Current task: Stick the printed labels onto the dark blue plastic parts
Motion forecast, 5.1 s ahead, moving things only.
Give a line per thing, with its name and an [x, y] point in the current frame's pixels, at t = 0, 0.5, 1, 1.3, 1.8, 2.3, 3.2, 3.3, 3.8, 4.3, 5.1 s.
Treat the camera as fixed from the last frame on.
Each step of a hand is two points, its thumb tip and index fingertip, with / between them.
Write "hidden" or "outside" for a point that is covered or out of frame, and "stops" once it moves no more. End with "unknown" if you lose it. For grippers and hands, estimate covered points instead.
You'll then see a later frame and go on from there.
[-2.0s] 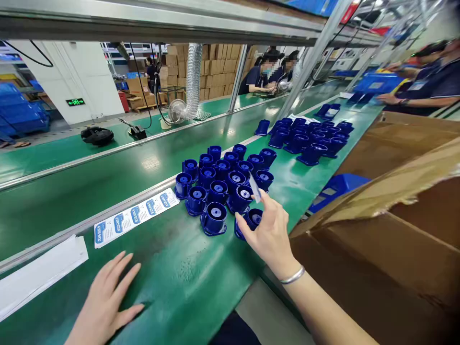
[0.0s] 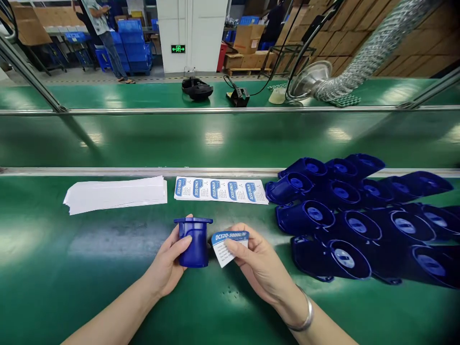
blue and white printed label: [229, 246] [230, 256] [229, 255] [226, 254] [224, 253] [223, 252] [223, 251] [223, 251] [223, 250] [224, 250] [219, 257]
left hand: [188, 235]/[190, 217] [200, 249]/[187, 217] [200, 251]/[187, 216] [199, 251]/[187, 217] [201, 251]/[188, 218] [202, 250]/[189, 217] [203, 250]/[188, 218] [207, 254]/[188, 217] [208, 254]/[188, 216] [208, 253]/[188, 216] [201, 239]/[188, 220]
right hand: [227, 241]/[230, 244] [220, 256]/[228, 252] [221, 253]/[230, 255] [217, 256]/[224, 252] [214, 253]/[222, 250] [214, 252]/[222, 249] [214, 253]/[220, 248] [213, 253]/[220, 249] [215, 251]/[220, 248] [215, 251]/[219, 248] [209, 257]/[213, 252]

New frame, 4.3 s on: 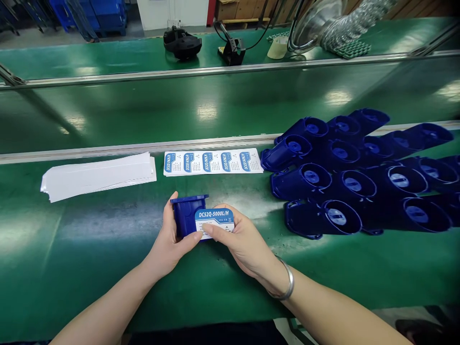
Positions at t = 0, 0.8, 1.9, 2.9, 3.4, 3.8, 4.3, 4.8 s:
dark blue plastic part: [189, 217] [185, 220] [185, 219] [188, 233] [199, 236] [204, 235] [205, 230] [207, 237]
blue and white printed label: [214, 222] [210, 229] [204, 223] [198, 244] [195, 242] [202, 238] [201, 232] [200, 243]
left hand: [199, 227]/[177, 194] [190, 214]/[177, 197] [187, 225]/[186, 209] [184, 251]/[189, 210] [185, 217]/[215, 228] [192, 217]/[215, 232] [202, 234]/[194, 207] [188, 217]/[201, 213]
right hand: [205, 225]/[210, 221] [199, 231]/[204, 226] [222, 215]/[231, 227] [212, 219]/[219, 230] [234, 214]/[214, 189] [219, 209]/[206, 197] [218, 206]/[213, 192] [220, 236]/[213, 201]

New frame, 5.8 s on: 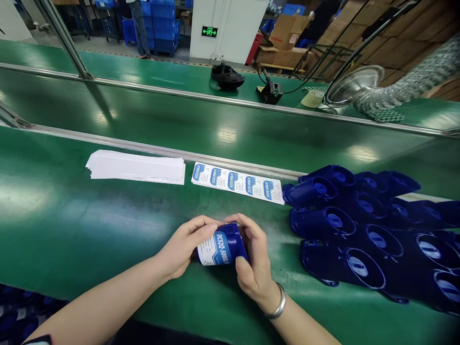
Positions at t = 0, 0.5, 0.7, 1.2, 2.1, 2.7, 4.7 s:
dark blue plastic part: [221, 245] [219, 249] [220, 243] [221, 236] [202, 226] outside hidden
blue and white printed label: [214, 249] [211, 252] [212, 240] [215, 235] [203, 222] outside hidden
strip of printed labels: [237, 182] [237, 182] [237, 182] [237, 182] [237, 182] [237, 182] [210, 219]
left hand: [222, 231]/[223, 229] [227, 243]/[221, 232] [231, 257]/[221, 227] [232, 254]/[221, 219] [202, 243]/[184, 203] [24, 189]/outside [172, 241]/[188, 231]
right hand: [237, 254]/[239, 216] [230, 268]/[227, 225] [233, 258]/[230, 218] [241, 231]/[231, 211] [248, 220]/[238, 206] [223, 222]/[220, 211] [191, 274]/[181, 265]

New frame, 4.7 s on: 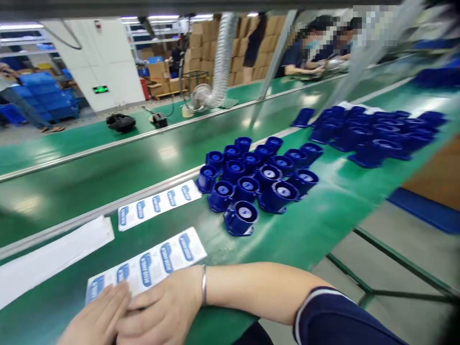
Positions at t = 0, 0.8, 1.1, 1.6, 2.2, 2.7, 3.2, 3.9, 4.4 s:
strip of printed labels: [147, 268] [161, 292] [153, 277] [173, 315] [175, 317] [175, 316] [176, 314] [173, 311] [170, 309]
blue and white printed label: [99, 287] [128, 306] hidden hidden hidden hidden hidden hidden hidden
left hand: [120, 327]/[130, 299] [146, 336]/[129, 284] [105, 335]/[117, 321] outside outside outside outside outside outside
right hand: outside [176, 301]/[163, 266] [166, 277]/[168, 281] [187, 339]/[178, 340] [167, 331]/[177, 343] [159, 338]/outside [160, 329]/[169, 341] [170, 316]/[170, 332] [190, 306]/[192, 318]

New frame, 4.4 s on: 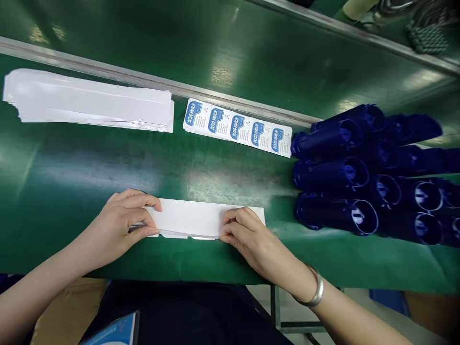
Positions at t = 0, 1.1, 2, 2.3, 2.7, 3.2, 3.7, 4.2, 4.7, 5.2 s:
strip of printed labels: [201, 219] [201, 218] [203, 218] [203, 217] [206, 215] [209, 210] [205, 221] [204, 201] [211, 197] [212, 179]
left hand: [156, 225]/[150, 236] [151, 225]/[149, 228] [154, 222]/[147, 226] [158, 211]/[151, 215] [151, 210]/[147, 213] [162, 195]/[152, 202] [153, 199]/[146, 201] [141, 196]/[140, 159] [145, 192]/[127, 141] [144, 192]/[123, 139]
right hand: [227, 232]/[226, 241] [249, 235]/[253, 242] [250, 221]/[259, 234] [252, 211]/[255, 222] [257, 214]/[260, 221] [256, 203]/[265, 213] [252, 205]/[264, 214] [276, 173]/[255, 178] [144, 174]/[145, 160] [133, 175]/[136, 182]

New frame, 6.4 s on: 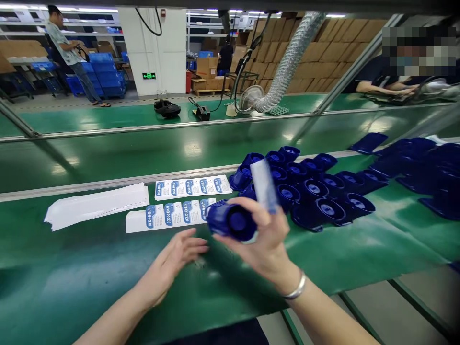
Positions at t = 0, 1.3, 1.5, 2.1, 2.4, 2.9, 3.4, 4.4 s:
dark blue plastic part: [231, 220] [173, 234] [174, 236] stops
blue and white printed label: [264, 186] [195, 235] stops
left hand: [176, 236]/[193, 230] [170, 230]/[167, 213] stops
right hand: [221, 230]/[239, 203] [190, 233]/[199, 233] [187, 239]/[199, 236] [189, 235]/[198, 235] [188, 239]/[194, 234] [186, 237]/[194, 232] stops

